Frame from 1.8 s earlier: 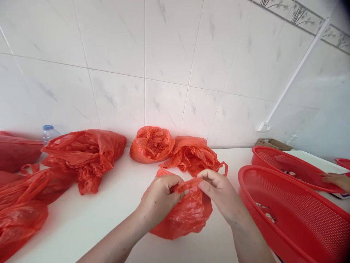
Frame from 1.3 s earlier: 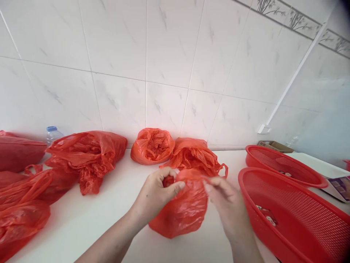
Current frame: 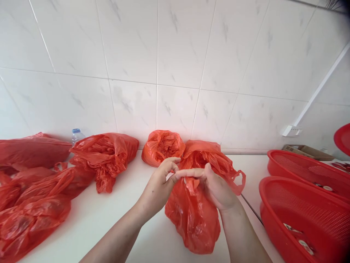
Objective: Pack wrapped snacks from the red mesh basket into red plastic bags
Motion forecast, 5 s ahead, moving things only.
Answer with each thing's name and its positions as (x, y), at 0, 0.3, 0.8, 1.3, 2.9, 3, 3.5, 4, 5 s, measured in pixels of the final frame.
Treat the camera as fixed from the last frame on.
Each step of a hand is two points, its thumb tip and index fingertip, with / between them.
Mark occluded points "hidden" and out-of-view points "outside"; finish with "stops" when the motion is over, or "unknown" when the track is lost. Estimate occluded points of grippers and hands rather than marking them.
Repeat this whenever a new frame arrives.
red plastic bag: hidden hidden hidden hidden hidden hidden (197, 171) (182, 180) (190, 198)
left hand: (180, 172)/(179, 178) (182, 175)/(179, 182) (182, 183)/(184, 188) (182, 233)/(182, 224) unknown
right hand: (200, 164)/(182, 175) (190, 181)/(183, 168) (191, 173)/(188, 170) (199, 177)/(199, 179) (221, 171)/(218, 168) (218, 170)/(218, 166) (193, 196)/(186, 189) (199, 186)/(200, 172) (229, 211)/(222, 198)

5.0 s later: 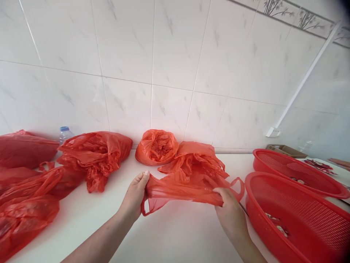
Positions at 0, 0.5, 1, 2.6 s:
red plastic bag: (183, 192) (186, 208) (193, 201) (188, 224)
left hand: (152, 172)/(149, 181) (168, 185)/(164, 192) (162, 198)/(154, 204) (163, 232)/(184, 217)
right hand: (219, 203)/(212, 192) (208, 230)/(204, 198) (223, 201)/(220, 199) (204, 234)/(199, 207)

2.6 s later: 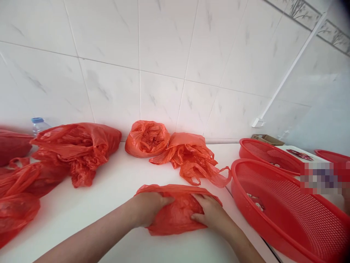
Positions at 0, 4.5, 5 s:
red plastic bag: (178, 210) (195, 211) (198, 206)
handful of wrapped snacks: (256, 202) (186, 198) (194, 198)
left hand: (154, 219)/(174, 203) (176, 209)/(181, 192) (175, 209)/(178, 194)
right hand: (194, 217)/(189, 194) (209, 200)/(199, 198) unknown

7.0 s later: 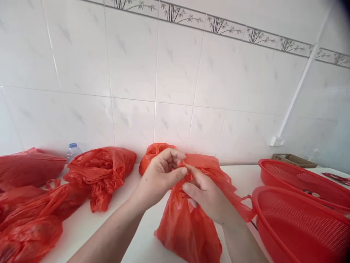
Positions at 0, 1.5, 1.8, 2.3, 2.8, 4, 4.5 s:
red plastic bag: (188, 223) (190, 206) (191, 207) (188, 207) (187, 215) (44, 257) (44, 257)
left hand: (187, 169)/(185, 161) (185, 185)/(184, 187) (181, 185)/(186, 191) (194, 235)/(191, 248) (203, 245)/(208, 219) (160, 241)/(172, 214) (205, 200)/(199, 184)
right hand: (186, 177)/(184, 178) (195, 184)/(188, 178) (197, 183)/(186, 174) (193, 185)/(187, 183) (191, 187)/(189, 189) (195, 188)/(197, 179) (219, 198)/(224, 187)

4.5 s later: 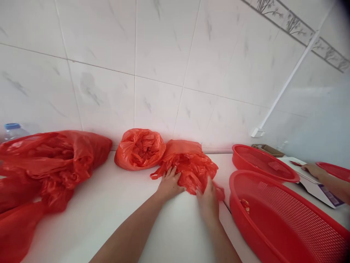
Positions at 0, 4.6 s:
red plastic bag: (196, 178) (183, 220)
left hand: (186, 190)/(182, 174) (166, 217)/(166, 210)

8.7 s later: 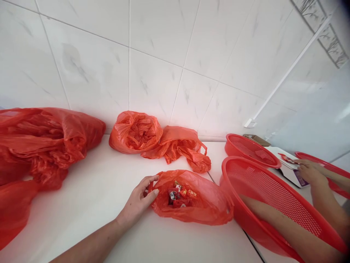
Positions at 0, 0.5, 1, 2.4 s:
red plastic bag: (191, 199) (191, 199) (188, 198) (166, 199)
dark red wrapped snacks: hidden (221, 173) (188, 197) hidden
left hand: (158, 188)/(161, 179) (158, 188)/(161, 178) (158, 188)/(161, 178) (138, 140)/(142, 140)

